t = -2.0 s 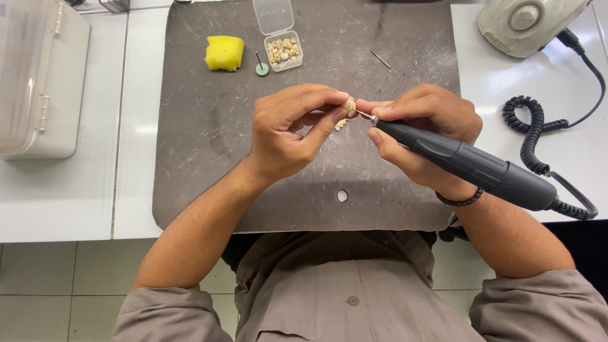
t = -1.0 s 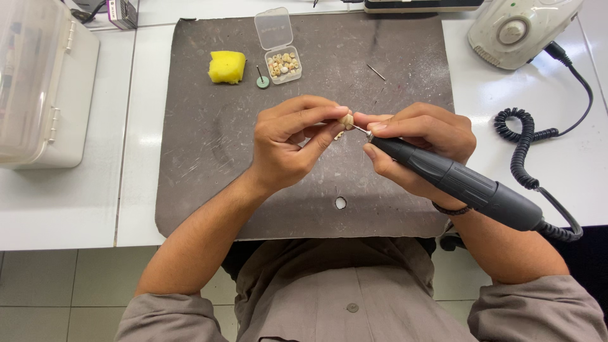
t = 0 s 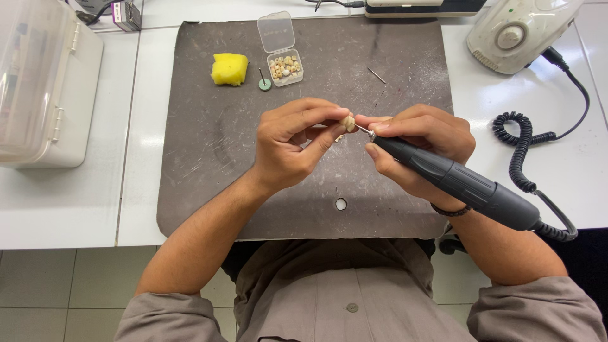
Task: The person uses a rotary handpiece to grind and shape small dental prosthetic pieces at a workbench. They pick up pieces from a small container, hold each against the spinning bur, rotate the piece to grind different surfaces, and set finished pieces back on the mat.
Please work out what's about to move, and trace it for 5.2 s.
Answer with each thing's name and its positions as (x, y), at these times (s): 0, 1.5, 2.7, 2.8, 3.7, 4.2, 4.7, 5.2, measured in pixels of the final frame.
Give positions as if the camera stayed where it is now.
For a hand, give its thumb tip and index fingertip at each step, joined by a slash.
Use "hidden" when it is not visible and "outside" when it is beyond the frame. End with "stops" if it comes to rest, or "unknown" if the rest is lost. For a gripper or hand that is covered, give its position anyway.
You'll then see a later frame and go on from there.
dark gray rotary handpiece: (456, 181) (450, 194) (454, 190) (454, 189) (451, 192) (451, 191) (451, 191) (447, 196)

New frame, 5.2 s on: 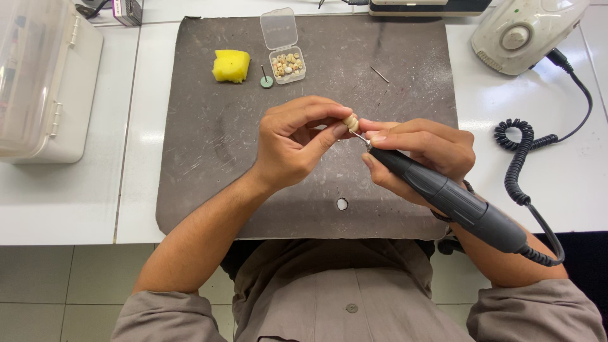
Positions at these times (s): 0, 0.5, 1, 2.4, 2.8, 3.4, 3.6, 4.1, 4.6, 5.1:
dark gray rotary handpiece: (449, 198) (449, 198) (454, 193) (443, 202) (436, 203) (434, 206) (453, 196) (459, 192) (465, 179) (458, 186)
left hand: (343, 128)/(351, 114) (343, 127)/(351, 114) (341, 127)/(349, 114) (341, 125)/(348, 113) (341, 124)/(348, 112) (340, 125)/(348, 111) (342, 126)/(349, 114) (342, 126)/(349, 114) (351, 139)/(351, 127) (358, 143)/(354, 122)
right hand: (365, 153)/(375, 136) (366, 152)/(378, 134) (369, 153)/(380, 135) (363, 153)/(375, 136) (362, 152)/(375, 137) (360, 157)/(373, 140) (369, 153)/(381, 136) (372, 156)/(382, 139) (383, 142)/(397, 128) (379, 147)/(391, 128)

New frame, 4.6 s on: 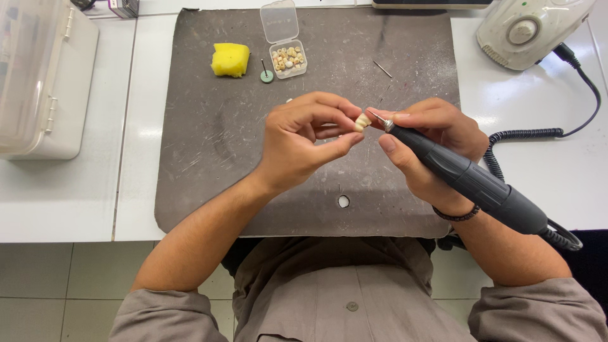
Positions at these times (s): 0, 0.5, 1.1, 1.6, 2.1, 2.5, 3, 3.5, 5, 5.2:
dark gray rotary handpiece: (468, 177) (461, 184) (469, 186) (473, 187) (473, 188) (473, 189) (472, 190) stops
small ivory dental prosthetic piece: (362, 122) (352, 127) (355, 129) (354, 132) stops
left hand: (352, 135)/(353, 124) (360, 140)/(356, 118) (364, 142)/(357, 120) stops
right hand: (385, 139)/(399, 125) (381, 144)/(394, 125) (384, 147)/(395, 130) (378, 152)/(385, 138) (379, 153)/(386, 138) (379, 153)/(385, 139) stops

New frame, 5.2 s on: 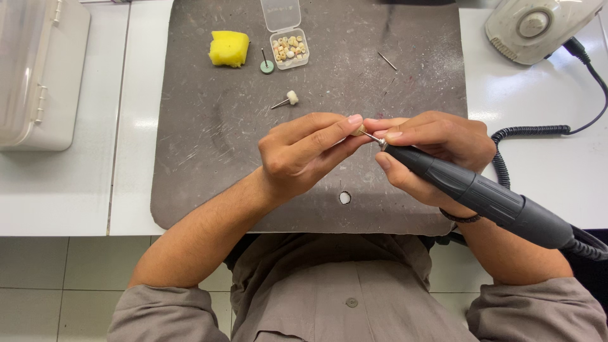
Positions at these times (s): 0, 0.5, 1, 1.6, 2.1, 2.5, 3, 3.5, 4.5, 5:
dark gray rotary handpiece: (478, 193) (482, 192) (488, 194) (489, 194) (492, 193) (492, 193) (492, 195) stops
small ivory dental prosthetic piece: (358, 129) (359, 130) (359, 134) (358, 136) (361, 137) stops
left hand: (366, 140)/(360, 119) (366, 139)/(359, 117) (371, 146)/(360, 121) (366, 147)/(359, 123) (369, 148)/(362, 124) (367, 146)/(361, 125) (369, 148)/(361, 127) (367, 149)/(361, 127) stops
right hand: (379, 153)/(389, 136) (379, 153)/(389, 136) (385, 158)/(397, 139) (383, 158)/(393, 140) (387, 158)/(396, 140) (387, 159)/(396, 141) (388, 160)/(395, 141) (388, 161)/(395, 142) stops

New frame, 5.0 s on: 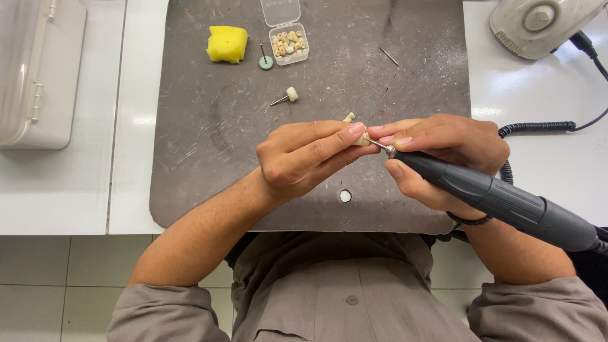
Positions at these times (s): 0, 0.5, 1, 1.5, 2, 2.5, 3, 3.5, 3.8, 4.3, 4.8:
dark gray rotary handpiece: (494, 198) (496, 201) (482, 211) (487, 206) (489, 206) (489, 206) (488, 207) (500, 198) (494, 196) (491, 199) (481, 208)

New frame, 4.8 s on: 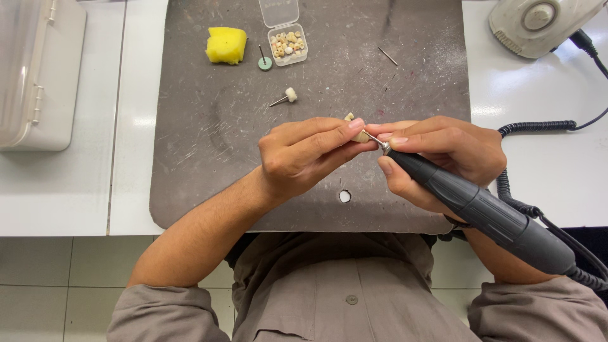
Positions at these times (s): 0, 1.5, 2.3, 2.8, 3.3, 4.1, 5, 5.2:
dark gray rotary handpiece: (481, 208) (437, 188) (440, 189) (441, 189) (443, 188) (462, 179) stops
small ivory dental prosthetic piece: (361, 136) (334, 122) (337, 122) (338, 123) (339, 123) (334, 108) (346, 117) (341, 123)
left hand: (370, 146)/(361, 122) (339, 135)/(336, 110) (343, 135)/(337, 112) (343, 134)/(338, 112) (344, 135)/(339, 113) (333, 116)/(332, 109) (347, 133)/(348, 105) (345, 137)/(338, 115)
right hand: (380, 156)/(395, 138) (353, 148)/(360, 129) (356, 150)/(365, 129) (356, 150)/(362, 132) (357, 148)/(365, 129) (378, 138)/(386, 122) (368, 144)/(377, 127) (368, 146)/(377, 130)

